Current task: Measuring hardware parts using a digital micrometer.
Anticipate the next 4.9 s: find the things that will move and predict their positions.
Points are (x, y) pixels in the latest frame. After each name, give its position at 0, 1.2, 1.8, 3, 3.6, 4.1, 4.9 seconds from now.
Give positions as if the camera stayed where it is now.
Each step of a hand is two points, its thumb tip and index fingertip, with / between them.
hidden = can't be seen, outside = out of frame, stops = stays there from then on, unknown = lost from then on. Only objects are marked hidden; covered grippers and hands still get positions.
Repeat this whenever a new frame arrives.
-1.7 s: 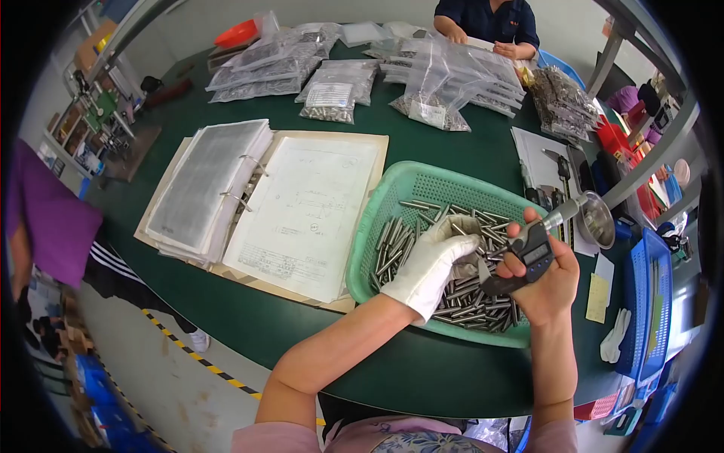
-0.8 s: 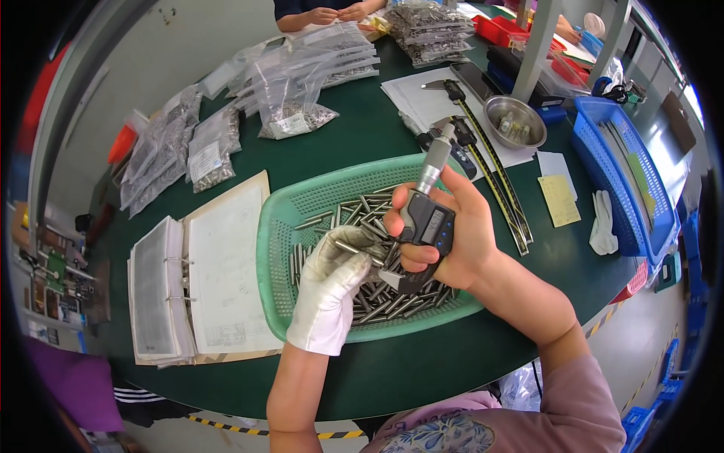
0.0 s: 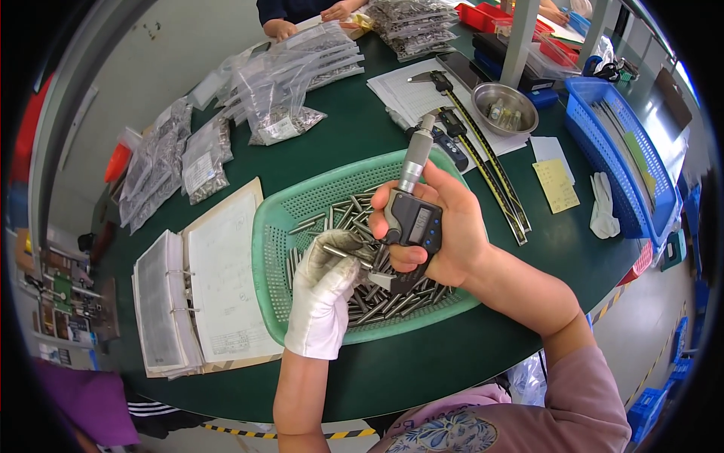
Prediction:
left hand: (356, 261)/(347, 238) (351, 255)/(345, 228) (351, 261)/(344, 229) (316, 250)/(306, 244) (336, 262)/(338, 253) stops

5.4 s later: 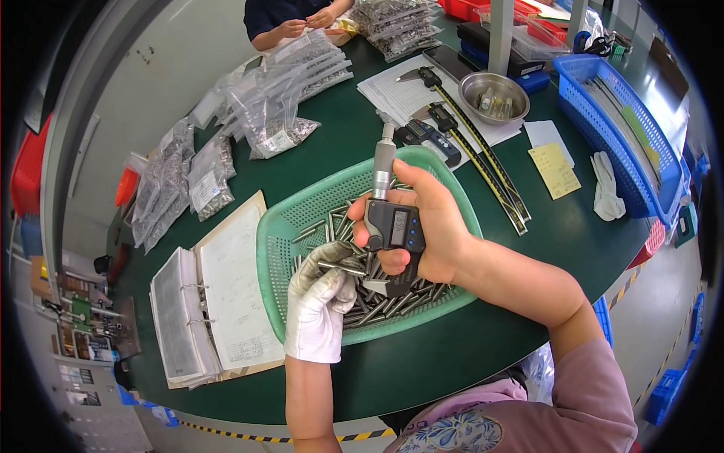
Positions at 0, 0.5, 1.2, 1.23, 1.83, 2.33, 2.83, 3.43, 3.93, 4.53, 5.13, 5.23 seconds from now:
steel pin: hidden hidden hidden hidden (323, 278) (359, 277) (361, 279) (357, 269) (355, 272) (343, 269) stops
left hand: (338, 271)/(339, 250) (338, 272)/(342, 252) (308, 265)/(300, 261) (312, 272)/(299, 266) (328, 267)/(329, 257) (350, 276)/(354, 263) (351, 277)/(356, 263) (357, 279)/(349, 252) (331, 259)/(349, 255) (334, 268)/(339, 261) stops
right hand: (398, 161)/(362, 215) (396, 157)/(361, 218) (398, 163)/(359, 208) (398, 163)/(360, 207) (394, 165)/(358, 213) (398, 164)/(363, 214) (397, 166)/(362, 216) (395, 160)/(357, 220) (411, 152)/(362, 219) (404, 158)/(361, 215) stops

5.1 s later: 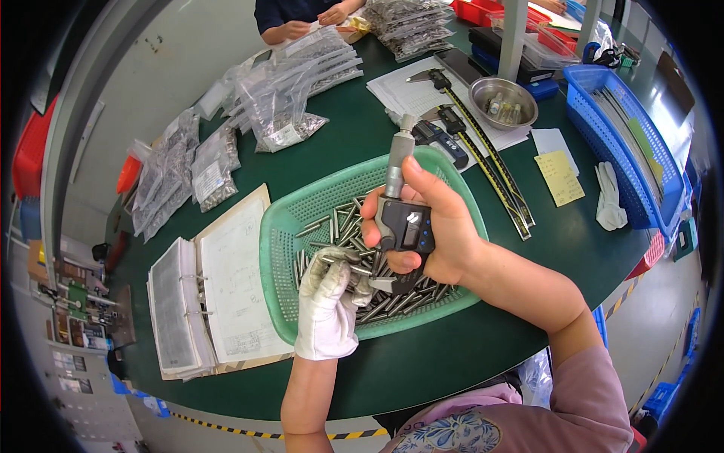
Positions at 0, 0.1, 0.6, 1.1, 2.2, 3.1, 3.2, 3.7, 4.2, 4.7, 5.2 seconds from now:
steel pin: (350, 266) (345, 268) (344, 266) (344, 263) (344, 262) (345, 266) (347, 264) (345, 264) (347, 265) (277, 272) hidden
left hand: (339, 264)/(342, 256) (340, 264)/(343, 256) (346, 264)/(348, 252) (351, 266)/(349, 237) (350, 265)/(346, 233) (350, 263)/(347, 237) (351, 263)/(346, 238) (351, 270)/(340, 237) (349, 269)/(343, 238) (249, 251)/(258, 243) (336, 265)/(318, 252)
right hand: (412, 154)/(370, 215) (409, 155)/(367, 215) (406, 158)/(363, 214) (408, 162)/(367, 212) (407, 162)/(364, 209) (401, 161)/(364, 215) (402, 162)/(362, 213) (408, 160)/(366, 208) (398, 161)/(367, 216) (411, 157)/(365, 205) (405, 159)/(363, 205)

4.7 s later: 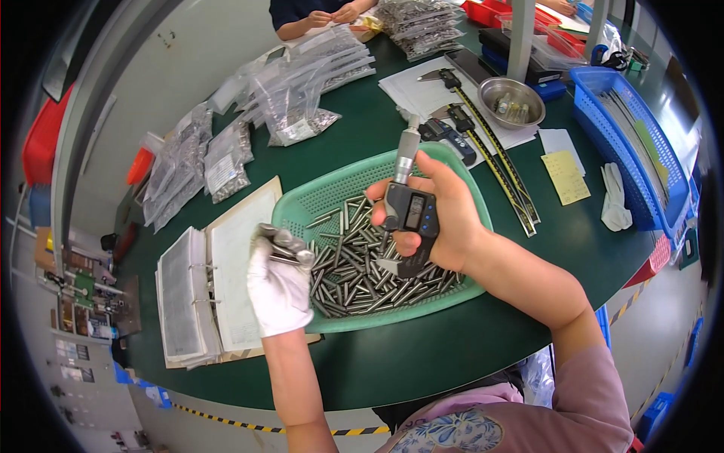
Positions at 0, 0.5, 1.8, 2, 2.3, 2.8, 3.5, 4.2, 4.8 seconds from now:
steel pin: hidden hidden (362, 280) (362, 281) (363, 281) (359, 264) (360, 259) stops
left hand: (261, 238)/(270, 231) (345, 256)/(328, 244) (366, 267)/(369, 251) (365, 267)/(370, 250) (366, 268)/(371, 251) (353, 259)/(360, 259) (344, 254)/(347, 247) (349, 252)/(348, 247) (353, 252)/(351, 250)

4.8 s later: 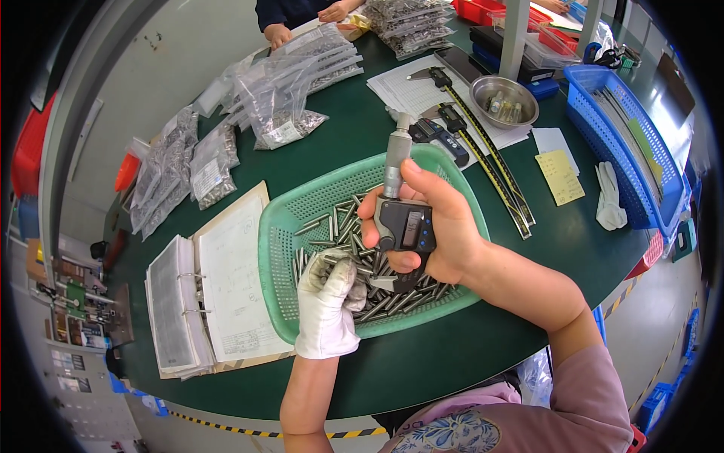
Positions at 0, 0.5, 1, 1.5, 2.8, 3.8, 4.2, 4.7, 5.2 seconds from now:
digital micrometer: (403, 222) (402, 220) (400, 222) (401, 223) (406, 210) (416, 206) (403, 218) (398, 223) (391, 241)
left hand: (345, 261)/(343, 258) (345, 274)/(344, 251) (347, 271)/(339, 259) (349, 271)/(344, 260) (338, 276)/(334, 256) (371, 263)/(370, 250) (370, 275)/(368, 265) (374, 276)/(371, 265) (380, 297)/(372, 291)
right hand: (412, 157)/(370, 214) (411, 157)/(369, 212) (410, 159)/(367, 212) (405, 156)/(371, 216) (415, 159)/(373, 196) (435, 159)/(391, 188) (419, 158)/(379, 208) (410, 162)/(371, 211) (398, 175)/(359, 236)

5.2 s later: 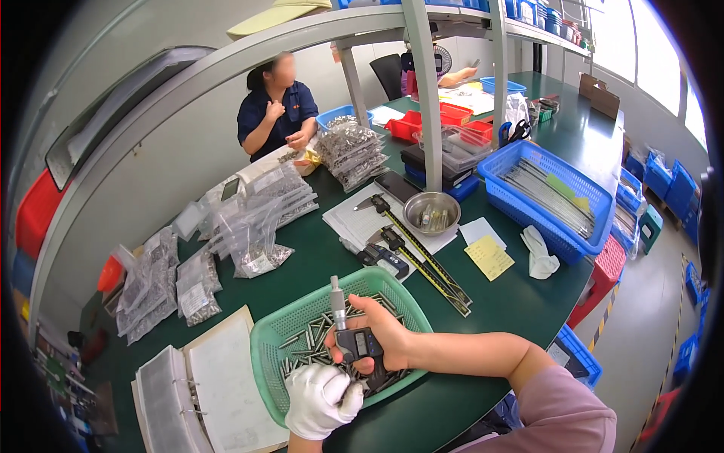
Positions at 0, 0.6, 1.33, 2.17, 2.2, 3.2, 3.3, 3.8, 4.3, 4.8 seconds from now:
digital micrometer: (354, 342) (340, 358) (343, 331) (301, 358) (304, 359) (312, 369) stops
left hand: (355, 384)/(347, 381) (357, 380)/(358, 375) (332, 369)/(336, 348) (276, 382)/(283, 373) (283, 380)/(289, 371) (293, 389)/(298, 388) (292, 390)/(297, 388) (287, 391)/(291, 387) stops
right hand: (351, 294)/(329, 342) (339, 344)/(331, 372) (344, 303)/(320, 316) (332, 316)/(321, 305) (340, 310)/(332, 302) (357, 317)/(354, 314) (353, 327)/(347, 314) (353, 322)/(354, 319) stops

